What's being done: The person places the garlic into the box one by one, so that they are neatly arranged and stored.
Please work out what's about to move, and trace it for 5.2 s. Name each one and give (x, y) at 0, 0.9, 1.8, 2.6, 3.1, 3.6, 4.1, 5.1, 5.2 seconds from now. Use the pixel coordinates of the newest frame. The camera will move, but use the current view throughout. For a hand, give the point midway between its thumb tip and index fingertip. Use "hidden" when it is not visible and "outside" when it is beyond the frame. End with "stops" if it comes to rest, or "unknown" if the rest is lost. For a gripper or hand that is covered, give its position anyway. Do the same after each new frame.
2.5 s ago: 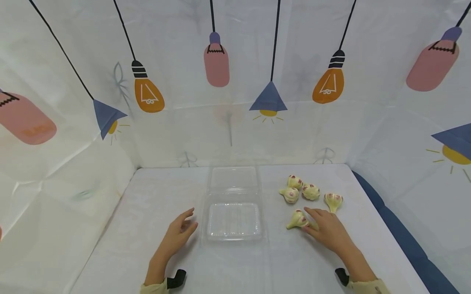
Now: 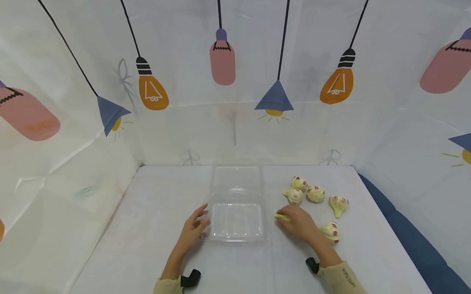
garlic bulb: (283, 218) (277, 211) (256, 205) (240, 207) (229, 209) (222, 210) (218, 209) stops
right hand: (279, 221) (274, 210) (252, 201) (236, 203) (226, 205) (219, 207) (216, 206) stops

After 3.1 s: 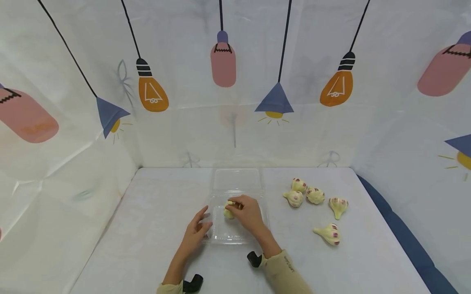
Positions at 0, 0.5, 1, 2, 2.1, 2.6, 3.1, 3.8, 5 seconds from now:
garlic bulb: (230, 212) (222, 213) (218, 212) stops
right hand: (226, 207) (220, 209) (217, 208) (213, 209) (213, 209) (213, 209) (214, 209) (216, 207) (217, 204)

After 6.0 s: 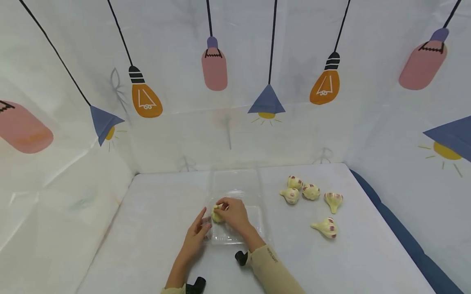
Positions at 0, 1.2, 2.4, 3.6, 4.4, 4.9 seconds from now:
garlic bulb: (327, 228) (327, 228) (327, 228) (325, 226) (325, 223) (320, 219)
right hand: (214, 210) (220, 209) (275, 214) (326, 222) (326, 224) (322, 221)

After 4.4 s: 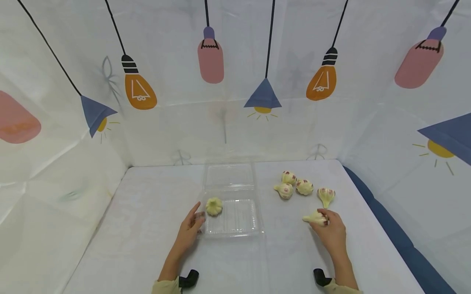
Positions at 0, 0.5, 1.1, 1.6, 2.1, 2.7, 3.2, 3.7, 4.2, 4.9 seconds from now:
garlic bulb: (317, 218) (313, 215) (313, 214) (314, 218) (313, 219) (307, 218) (294, 213) (283, 211) (272, 208) (248, 208)
right hand: (319, 220) (315, 217) (317, 214) (318, 215) (321, 220) (313, 216) (299, 211) (288, 210) (275, 209) (248, 209)

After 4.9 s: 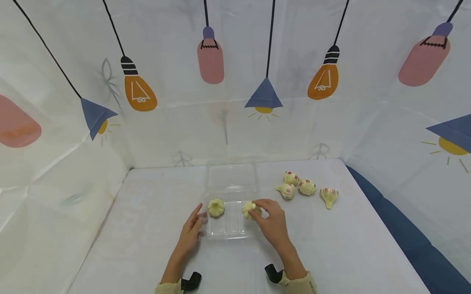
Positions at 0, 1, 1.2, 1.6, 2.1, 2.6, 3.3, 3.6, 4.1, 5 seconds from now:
garlic bulb: (250, 210) (222, 221) (220, 222) (216, 224) stops
right hand: (250, 210) (220, 221) (218, 221) (214, 223) (211, 224) stops

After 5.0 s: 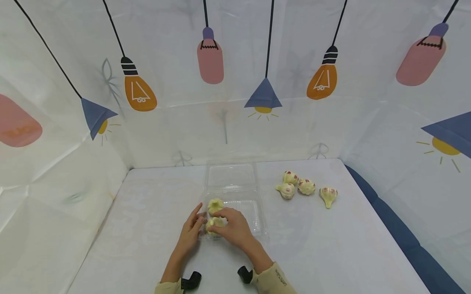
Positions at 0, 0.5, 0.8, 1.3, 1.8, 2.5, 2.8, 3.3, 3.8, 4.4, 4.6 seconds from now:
right hand: (210, 225) (229, 205) (246, 192) (268, 181) (279, 183) (282, 187) (284, 190) (287, 189) (290, 191) (287, 191) (286, 189)

